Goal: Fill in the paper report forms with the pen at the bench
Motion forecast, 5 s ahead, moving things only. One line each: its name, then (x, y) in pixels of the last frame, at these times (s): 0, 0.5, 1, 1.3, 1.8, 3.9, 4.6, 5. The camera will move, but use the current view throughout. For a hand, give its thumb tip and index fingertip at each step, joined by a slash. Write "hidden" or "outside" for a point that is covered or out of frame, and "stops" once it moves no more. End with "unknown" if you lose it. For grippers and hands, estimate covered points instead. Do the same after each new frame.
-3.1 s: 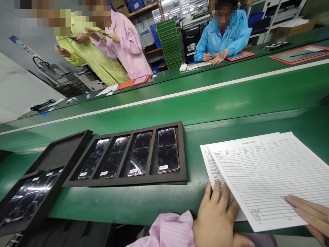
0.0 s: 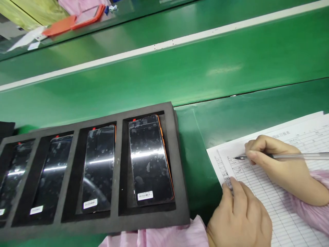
clear ballpoint pen with black grip: (288, 156) (298, 177) (296, 182) (295, 193) (288, 192) hidden (290, 191) (295, 193)
left hand: (264, 213)/(249, 196) (268, 224)/(250, 196) (264, 213)/(251, 197) (267, 216)/(250, 193) (265, 216)/(247, 188) (258, 230)/(249, 194) (265, 223)/(248, 190) (260, 231)/(246, 192)
right hand: (243, 147)/(256, 161) (255, 168)/(249, 170) (246, 166)/(264, 184) (247, 177)/(260, 188) (247, 173)/(258, 193) unknown

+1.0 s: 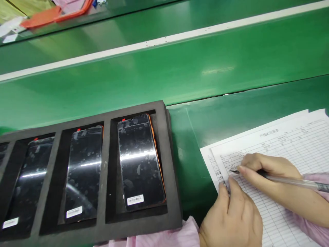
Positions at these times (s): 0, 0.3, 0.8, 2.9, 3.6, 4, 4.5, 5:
clear ballpoint pen with black grip: (285, 180) (285, 190) (278, 189) hidden (280, 188) (285, 189) stops
left hand: (256, 210)/(244, 194) (259, 213)/(242, 191) (257, 213)/(240, 186) (251, 227)/(241, 192) (257, 220)/(241, 188) (252, 228)/(239, 190) stops
right hand: (238, 165)/(256, 182) (240, 176)/(252, 186) (239, 172)/(250, 191) unknown

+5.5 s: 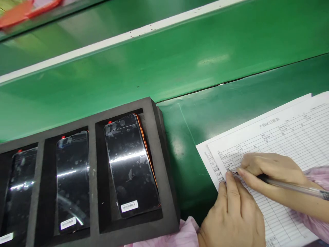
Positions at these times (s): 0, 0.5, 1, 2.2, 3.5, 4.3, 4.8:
left hand: (253, 220)/(240, 186) (254, 217)/(239, 186) (254, 213)/(240, 184) (249, 222)/(239, 187) (252, 223)/(240, 187) (253, 221)/(240, 187) (249, 223)/(240, 189)

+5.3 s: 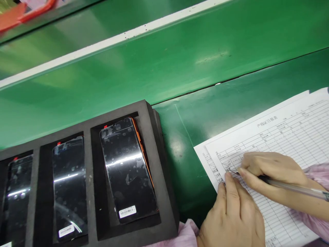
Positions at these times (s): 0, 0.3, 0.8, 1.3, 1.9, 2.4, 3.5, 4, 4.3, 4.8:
clear ballpoint pen with black grip: (285, 185) (286, 186) (286, 185) (288, 184) (289, 182) (289, 182) (288, 183) (290, 179) stops
right hand: (232, 176)/(232, 181) (232, 176)/(231, 180) (232, 174)/(233, 180) (232, 173)/(234, 179) (232, 173)/(232, 178) (231, 174)/(235, 178) (232, 174)/(237, 179) stops

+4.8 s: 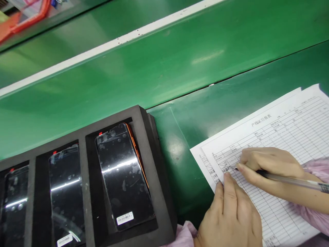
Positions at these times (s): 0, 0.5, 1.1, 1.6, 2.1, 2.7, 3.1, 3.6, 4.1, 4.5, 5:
clear ballpoint pen with black grip: (285, 179) (285, 180) (284, 180) (283, 181) (285, 168) (291, 197) (290, 208) (303, 199) (317, 191) (301, 177) (279, 176)
mostly blank report form: (282, 181) (282, 181) (282, 181) (282, 181) (282, 181) (282, 181) (282, 181) (286, 176) (291, 171) stops
report form with handwritten column: (211, 171) (211, 171) (211, 171) (211, 171) (211, 171) (211, 171) (211, 171) (221, 177) (213, 171) stops
left hand: (247, 222)/(235, 190) (247, 222)/(235, 190) (246, 218)/(235, 190) (248, 220)/(236, 190) (256, 212)/(238, 190) (256, 230)/(240, 200) (252, 219)/(238, 198) (256, 231)/(231, 204) (265, 217)/(251, 191) (272, 217)/(251, 192) (264, 206)/(251, 194)
right hand: (229, 173)/(236, 179) (229, 174)/(236, 179) (230, 175)/(236, 180) (231, 175)/(245, 183) (241, 158)/(270, 173) (254, 197)/(244, 179) (245, 201)/(235, 191) unknown

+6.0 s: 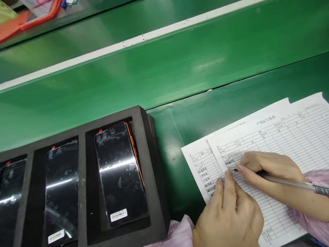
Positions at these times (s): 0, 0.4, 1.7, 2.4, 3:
clear ballpoint pen with black grip: (283, 180) (285, 182) (275, 176) (289, 179) (287, 179)
right hand: (240, 163)/(256, 182) (240, 164)/(262, 181) (241, 164)/(261, 183) (242, 161)/(264, 179) (242, 163)/(261, 179)

